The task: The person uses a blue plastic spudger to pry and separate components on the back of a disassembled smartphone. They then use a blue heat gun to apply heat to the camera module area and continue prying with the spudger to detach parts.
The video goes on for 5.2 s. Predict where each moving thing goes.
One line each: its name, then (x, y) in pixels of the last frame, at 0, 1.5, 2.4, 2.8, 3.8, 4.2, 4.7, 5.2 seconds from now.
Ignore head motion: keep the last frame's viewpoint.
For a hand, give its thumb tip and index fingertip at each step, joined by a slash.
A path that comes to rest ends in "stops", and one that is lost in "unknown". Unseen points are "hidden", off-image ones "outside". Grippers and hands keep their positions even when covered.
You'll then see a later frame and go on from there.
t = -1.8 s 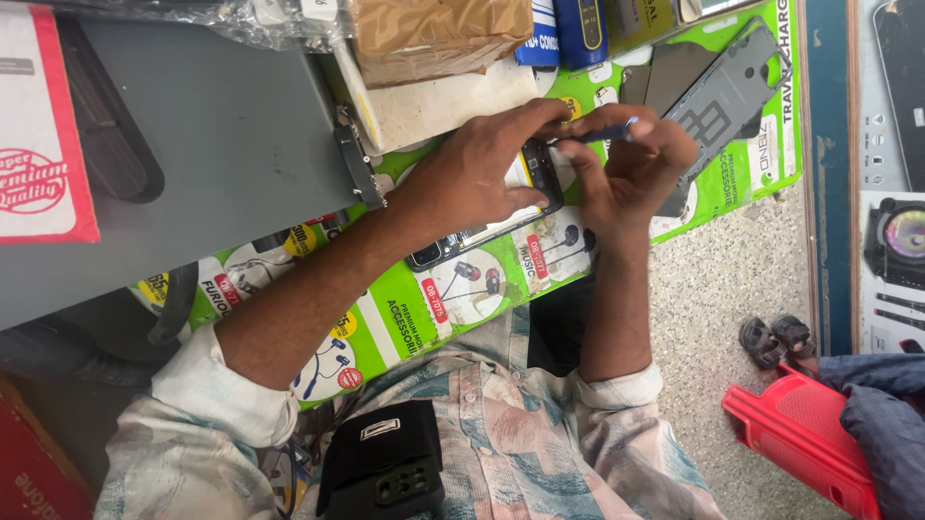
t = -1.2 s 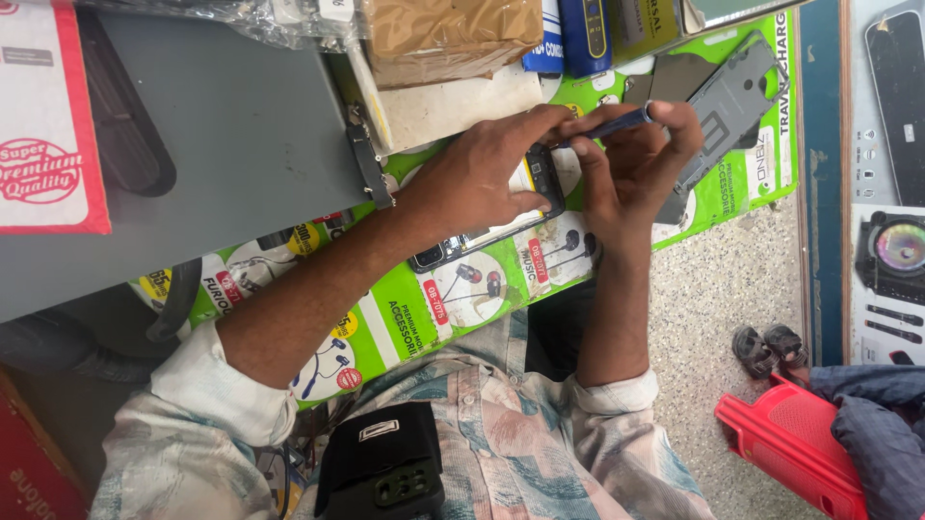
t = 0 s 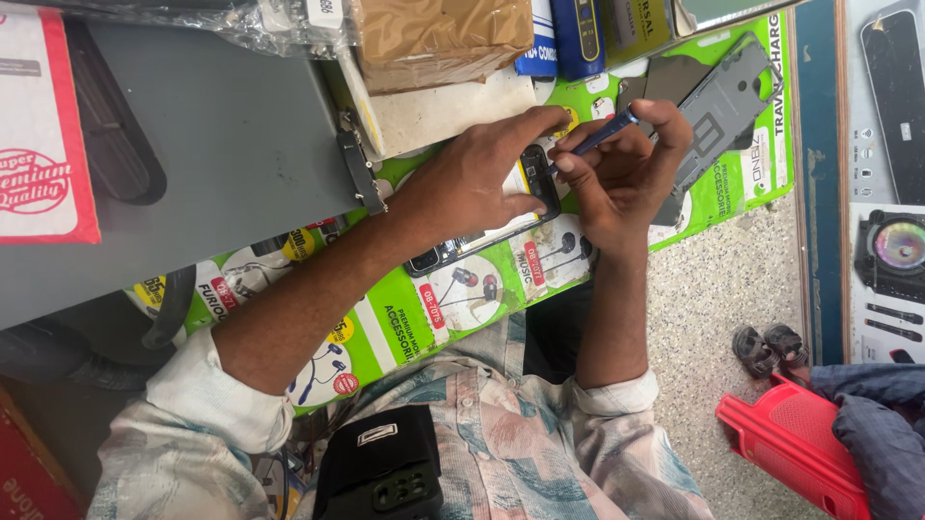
blue screwdriver-like pry tool: (597, 139) (579, 176) (578, 170) (590, 160) (582, 161) (583, 158) (583, 168) (577, 164)
left hand: (542, 213)/(560, 109) (544, 185)/(563, 176) (550, 163)/(569, 147) (556, 176)/(572, 152) (558, 179)/(564, 153) (560, 179)/(565, 150) (559, 183)/(559, 159) (552, 177)/(567, 155)
right hand: (560, 154)/(635, 110) (556, 185)/(606, 171) (584, 173)/(622, 153) (583, 167)/(624, 150) (577, 165)/(603, 146) (572, 168)/(608, 141) (565, 177)/(602, 161) (572, 175)/(601, 152)

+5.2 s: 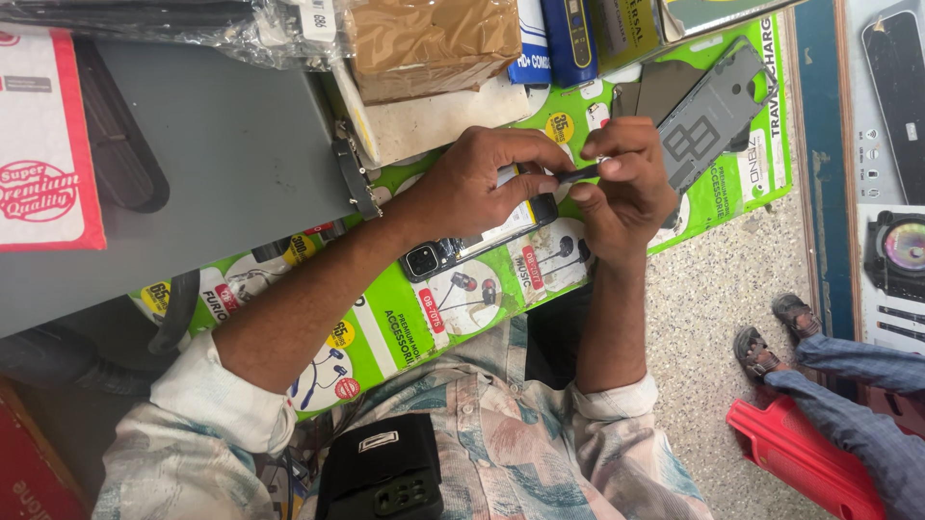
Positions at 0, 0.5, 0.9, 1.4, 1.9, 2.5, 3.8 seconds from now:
blue screwdriver-like pry tool: (578, 175) (576, 175) (577, 177) (591, 163) (603, 162) (592, 165) (594, 173)
left hand: (554, 187)/(568, 165) (552, 199)/(564, 163) (522, 194)/(525, 186) (522, 191)/(526, 170) (557, 237)/(564, 226) (357, 188)/(347, 174) (567, 191)/(574, 163)
right hand: (574, 186)/(601, 163) (580, 185)/(604, 155) (574, 180)/(610, 156) (596, 166)/(633, 138) (615, 159)/(656, 135) (600, 163)/(637, 138) (580, 178)/(623, 171)

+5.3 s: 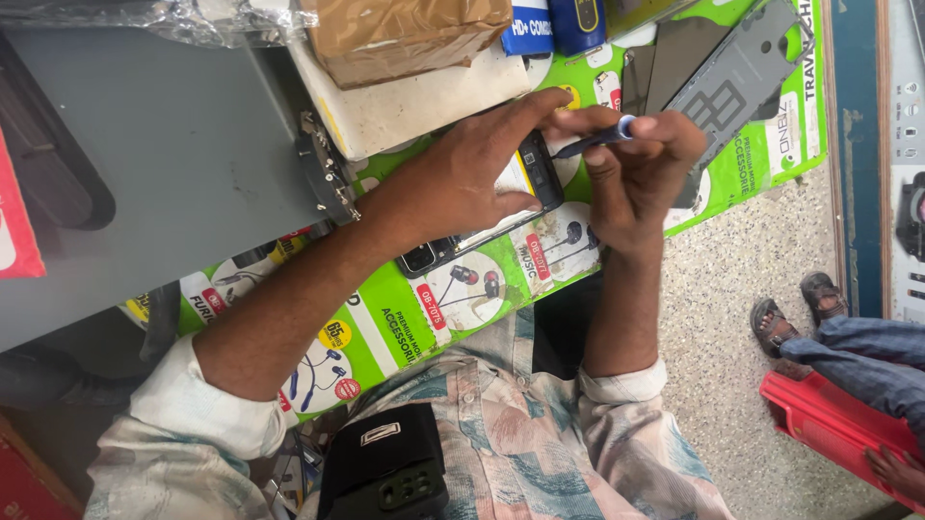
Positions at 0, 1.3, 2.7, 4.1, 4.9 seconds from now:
blue screwdriver-like pry tool: (594, 140) (603, 135) (625, 112) (600, 131) (601, 130)
left hand: (535, 210)/(560, 88) (533, 210)/(556, 94) (539, 228)/(528, 220) (298, 172)/(269, 192) outside
right hand: (585, 155)/(640, 130) (586, 141)/(646, 111) (600, 119)/(679, 96) (576, 146)/(645, 121) (575, 137)/(641, 120)

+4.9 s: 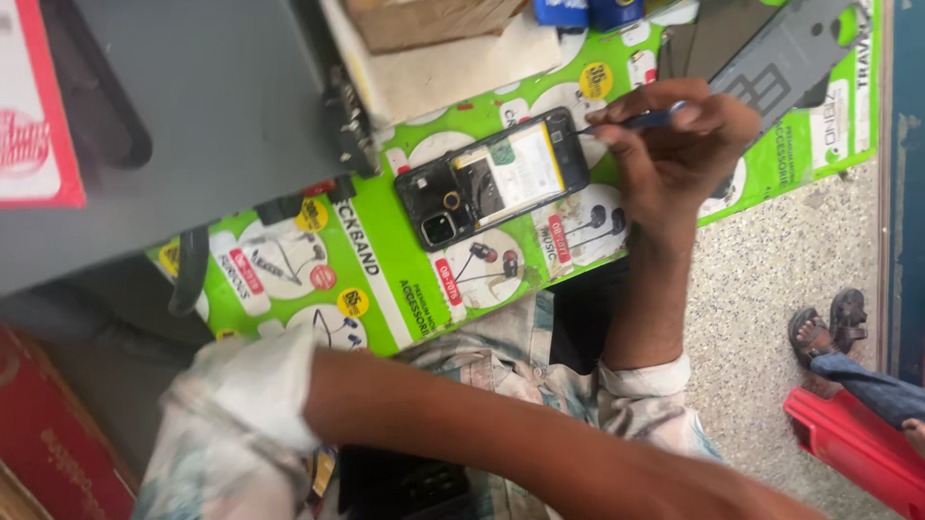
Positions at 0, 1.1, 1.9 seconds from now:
blue screwdriver-like pry tool: (636, 121) (613, 117) (623, 118)
left hand: outside outside (782, 380)/(801, 377)
right hand: (607, 127)/(680, 112) (585, 121)/(656, 100) (602, 121)/(679, 91)

